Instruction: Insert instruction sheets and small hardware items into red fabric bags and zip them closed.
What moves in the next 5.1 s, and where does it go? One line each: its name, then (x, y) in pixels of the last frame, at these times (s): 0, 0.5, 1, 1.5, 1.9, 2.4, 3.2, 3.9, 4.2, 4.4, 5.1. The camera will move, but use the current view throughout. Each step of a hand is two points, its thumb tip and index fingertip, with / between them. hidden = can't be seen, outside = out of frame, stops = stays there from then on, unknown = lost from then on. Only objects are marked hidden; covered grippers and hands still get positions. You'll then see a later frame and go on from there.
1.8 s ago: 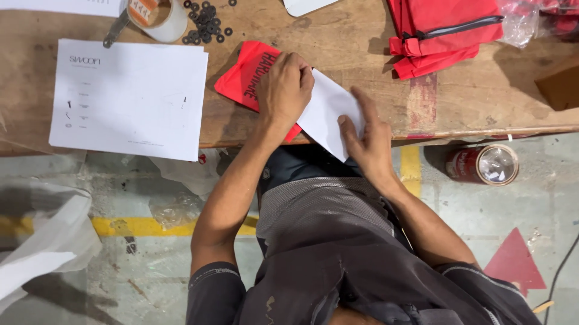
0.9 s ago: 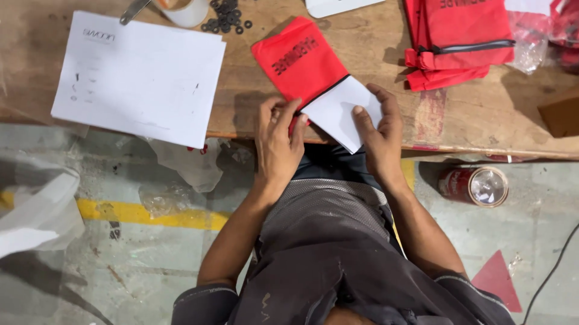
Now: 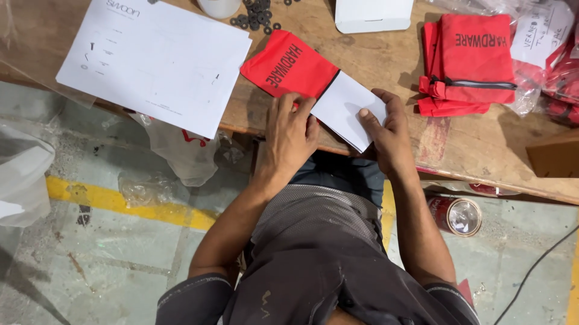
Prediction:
red HARDWARE zip bag: (289, 68) (289, 81) (271, 74) (270, 73) (310, 61) (331, 56) (320, 57) (316, 61) (323, 76) (326, 71) (319, 85)
folded white paper: (348, 108) (348, 106) (344, 106) (341, 110) (348, 112) (359, 109) (367, 115) (359, 111) (357, 121) (366, 116) hidden
left hand: (312, 118)/(310, 97) (321, 125)/(323, 106) (323, 75)/(322, 63) (327, 71)/(330, 59) (319, 106)/(323, 91) (326, 114)/(327, 100) (353, 96)/(356, 73) (344, 107)/(351, 83) (334, 122)/(338, 107) (347, 120)/(352, 103) (337, 102)/(339, 89)
right hand: (362, 109)/(371, 92) (358, 107)/(372, 89) (353, 108)/(367, 90) (350, 111)/(363, 93) (358, 107)/(372, 93) (371, 104)/(388, 96) (368, 111)/(390, 102) (355, 128)/(355, 131) (361, 123)/(364, 127) (360, 123)/(362, 126) (346, 118)/(347, 118)

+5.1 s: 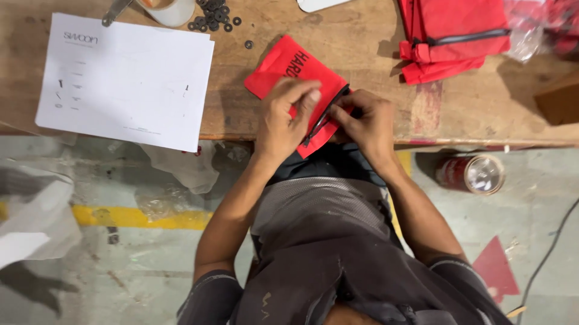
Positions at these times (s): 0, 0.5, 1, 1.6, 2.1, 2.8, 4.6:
red HARDWARE zip bag: (297, 79) (296, 89) (297, 89) (310, 82) (320, 77) (324, 86) outside
left hand: (316, 95)/(316, 81) (307, 112)/(325, 87) (302, 105)/(311, 75) (308, 113)/(303, 96) (311, 111)/(305, 91) (308, 120)/(307, 94) (210, 104)/(204, 97)
right hand: (331, 109)/(333, 109) (336, 116)/(341, 101) (334, 107)/(331, 92) (341, 84)/(340, 75) (342, 86)/(341, 75) (336, 84)/(323, 77) (123, 2)/outside

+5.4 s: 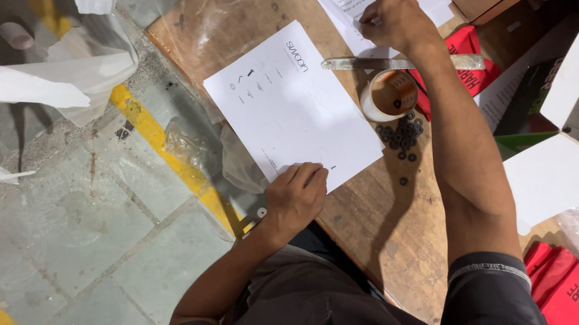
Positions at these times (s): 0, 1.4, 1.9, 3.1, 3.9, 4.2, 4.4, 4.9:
white sheet with hardware diagrams: (294, 108) (299, 123) (310, 165) (270, 210) (253, 217) (226, 147) (118, 186) (295, 141)
white care instruction text sheet: (371, 25) (368, 51) (300, 97) (238, 120) (314, 142) (384, 124) (357, 132) (366, 201)
left hand: (323, 176)/(324, 170) (283, 143)/(265, 122) (262, 113)/(231, 80) (214, 116)/(210, 107) (260, 132)/(254, 135) (182, 127)/(176, 114) (103, 180)/(50, 160) (251, 100)/(236, 68)
right hand: (364, 32)/(367, 17) (382, 58)/(376, 56) (346, 151)/(339, 148) (285, 180)/(287, 155) (376, 123)/(382, 126) (452, 115)/(455, 126) (418, 114)/(420, 117) (365, 116)/(363, 121)

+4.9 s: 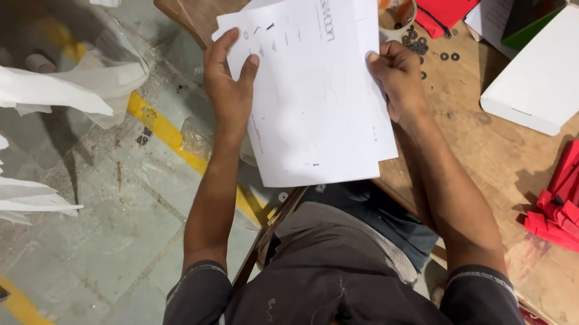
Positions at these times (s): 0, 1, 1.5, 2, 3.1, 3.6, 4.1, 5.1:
white sheet with hardware diagrams: (308, 95) (363, 57) (419, 87) (425, 93) (432, 104) (425, 113) (378, 128) (369, 122)
white care instruction text sheet: (385, 135) hidden hidden hidden hidden hidden hidden (369, 122)
left hand: (261, 63)/(244, 34) (271, 49)/(269, 33) (301, 59)/(262, 5) (355, 75)/(346, 43) (361, 81)/(358, 61) (350, 87)/(359, 74) (348, 104)/(358, 103) (349, 106)/(354, 113)
right hand: (368, 56)/(368, 62) (463, 123)/(437, 97) (458, 116)/(465, 107) (464, 134)/(474, 126) (456, 145)/(456, 134) (501, 147)/(510, 149) (418, 168)/(419, 137) (361, 184)/(364, 142)

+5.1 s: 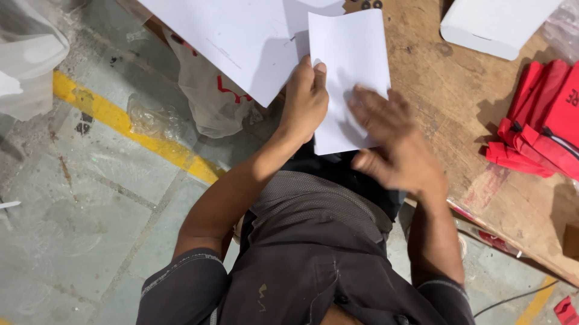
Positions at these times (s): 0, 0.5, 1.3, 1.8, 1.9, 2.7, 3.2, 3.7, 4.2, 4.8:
white sheet with hardware diagrams: (349, 79) (345, 117) (346, 108) (375, 104) (378, 103) (360, 89) (354, 93) (352, 88) (357, 95) (339, 90)
white care instruction text sheet: (349, 79) (345, 117) (346, 108) (375, 104) (378, 103) (360, 89) (354, 93) (352, 88) (357, 95) (339, 90)
left hand: (324, 63)/(330, 70) (321, 99)/(320, 56) (318, 97)/(329, 63) (341, 94)/(379, 66) (344, 93)/(392, 66) (373, 166)/(373, 138) (365, 151)/(360, 146) (363, 152)/(368, 140) (354, 149)/(362, 145) (352, 151)/(362, 144)
right hand: (351, 153)/(347, 104) (342, 99)/(367, 52) (360, 192)/(370, 166) (411, 117)/(408, 109) (408, 113)/(403, 106) (398, 123)/(394, 102) (379, 139)/(369, 112) (378, 137)/(368, 112) (399, 130)/(391, 105) (357, 91)/(355, 51)

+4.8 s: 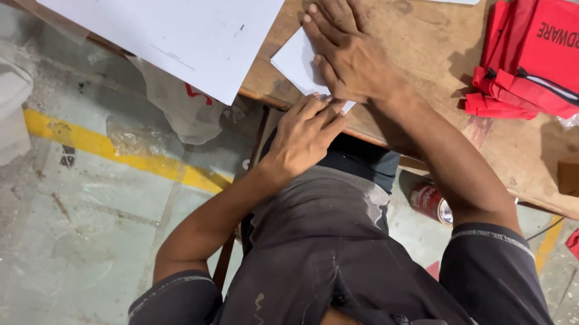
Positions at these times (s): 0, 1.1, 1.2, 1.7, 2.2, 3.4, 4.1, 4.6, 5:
white sheet with hardware diagrams: (303, 63) (339, 74) (338, 73) (315, 117) (305, 116) (394, 61) (375, 61) (376, 78) (434, 46)
white care instruction text sheet: (303, 63) (339, 74) (338, 73) (315, 117) (305, 116) (394, 61) (375, 61) (376, 78) (434, 46)
red HARDWARE zip bag: hidden hidden hidden outside hidden (304, 52) (314, 69) (311, 69) (365, 51)
left hand: (331, 125)/(340, 115) (349, 120)/(343, 120) (348, 119)/(344, 119) (272, 108)/(279, 104) (264, 102)/(263, 95) (362, 79)/(359, 67) (366, 99)/(367, 84) (363, 101)/(361, 89) (331, 112)/(335, 102)
right hand: (322, 59)/(310, 17) (379, 59)/(382, 38) (382, 52)/(382, 20) outside unknown

